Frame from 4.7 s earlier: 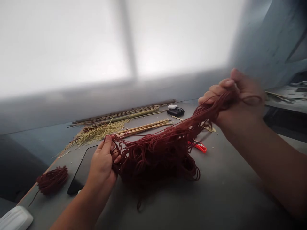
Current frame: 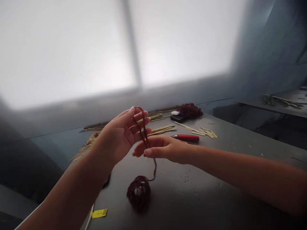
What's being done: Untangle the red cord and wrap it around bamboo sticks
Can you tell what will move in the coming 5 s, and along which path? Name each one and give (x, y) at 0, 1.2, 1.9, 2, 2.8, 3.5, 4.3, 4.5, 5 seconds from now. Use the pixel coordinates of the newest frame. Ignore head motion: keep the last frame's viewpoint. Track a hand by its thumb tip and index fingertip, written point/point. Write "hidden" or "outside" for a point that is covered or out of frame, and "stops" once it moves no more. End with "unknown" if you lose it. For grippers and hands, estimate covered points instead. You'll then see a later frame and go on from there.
small round ball of red cord: (139, 193) (148, 186) (150, 184) (150, 184) (149, 186) (153, 185) (157, 182) (157, 181) (158, 186)
right hand: (144, 152)/(138, 151) (154, 167)/(152, 172) (159, 156)/(157, 155) (158, 157)/(157, 156) (186, 203)/(183, 196) (158, 157)/(161, 157) (174, 129)/(178, 130) (173, 129)/(177, 131) (170, 130)/(173, 132)

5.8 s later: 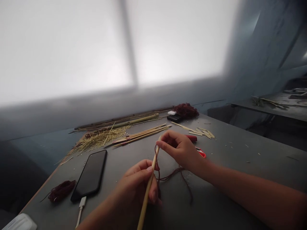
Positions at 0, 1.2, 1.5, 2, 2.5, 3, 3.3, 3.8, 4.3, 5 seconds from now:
pointed bamboo stick: (147, 192) (137, 203) (136, 204) (135, 207) (132, 208) (131, 206) (129, 207) (132, 206) (134, 206) (134, 207)
left hand: (155, 166)/(159, 172) (152, 163)/(157, 173) (154, 162)/(153, 175) (155, 163)/(154, 176) (149, 160)/(152, 173) (147, 160)/(148, 175) (146, 160)/(146, 175) (151, 166)/(150, 181) (152, 167)/(149, 182) (151, 166)/(148, 179)
right hand: (155, 143)/(161, 146) (151, 154)/(156, 157) (153, 166)/(155, 167) (153, 161)/(158, 164) (150, 160)/(155, 164) (149, 167)/(154, 164) (151, 162)/(155, 163) (152, 163)/(164, 166) (152, 165)/(166, 169) (191, 190)/(173, 166)

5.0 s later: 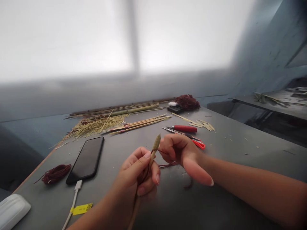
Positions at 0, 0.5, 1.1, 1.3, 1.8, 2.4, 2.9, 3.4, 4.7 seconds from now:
pointed bamboo stick: (139, 198) (140, 199) (139, 200) (139, 200) (143, 199) (157, 165) (171, 177) (156, 164) (187, 193)
left hand: (153, 152)/(149, 165) (157, 155)/(154, 168) (150, 149)/(149, 168) (150, 150)/(149, 166) (157, 152)/(151, 166) (161, 160)/(158, 172) (179, 177)/(169, 189) (162, 162)/(155, 175) (201, 193)/(180, 193)
right hand: (201, 178)/(176, 154) (211, 183)/(179, 162) (157, 153)/(162, 155) (158, 149)/(167, 154) (157, 149)/(159, 153) (162, 150)/(164, 151) (178, 151)/(175, 162) (160, 158)/(160, 159) (185, 188)/(190, 189)

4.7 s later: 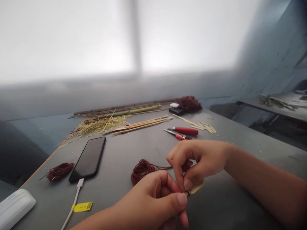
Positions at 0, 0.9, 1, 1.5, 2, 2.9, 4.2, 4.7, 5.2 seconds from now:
pointed bamboo stick: (185, 194) (104, 179) (100, 180) (98, 175) (114, 169) (104, 170) (107, 171) (93, 175) (120, 169)
left hand: (198, 194)/(177, 194) (153, 149)/(158, 149) (148, 150)/(153, 151) (153, 162)/(151, 171) (155, 162)/(161, 164) (154, 165)/(156, 175) (153, 163)/(158, 168) (148, 155)/(148, 162) (158, 165)/(161, 170)
right hand: (183, 189)/(187, 191) (157, 152)/(157, 153) (156, 154)/(157, 159) (164, 153)/(159, 159) (160, 158)/(162, 160) (162, 151)/(161, 158) (160, 146)/(161, 149) (162, 159)/(162, 169) (164, 156)/(165, 161)

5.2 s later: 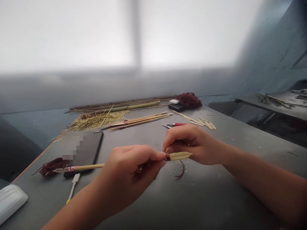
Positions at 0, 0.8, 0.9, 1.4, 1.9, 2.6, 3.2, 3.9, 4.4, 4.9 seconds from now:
pointed bamboo stick: (118, 164) (121, 167) (121, 167) (94, 166) (119, 168) (103, 173) (92, 164) (103, 163) (92, 167) (94, 165)
right hand: (165, 150)/(166, 156) (166, 144)/(169, 153) (163, 145)/(167, 155) (172, 161)/(174, 175) (160, 158)/(174, 164) (164, 157)/(179, 166) (169, 163)/(168, 176) (156, 159)/(169, 166) (170, 156)/(174, 169) (165, 154)/(165, 162)

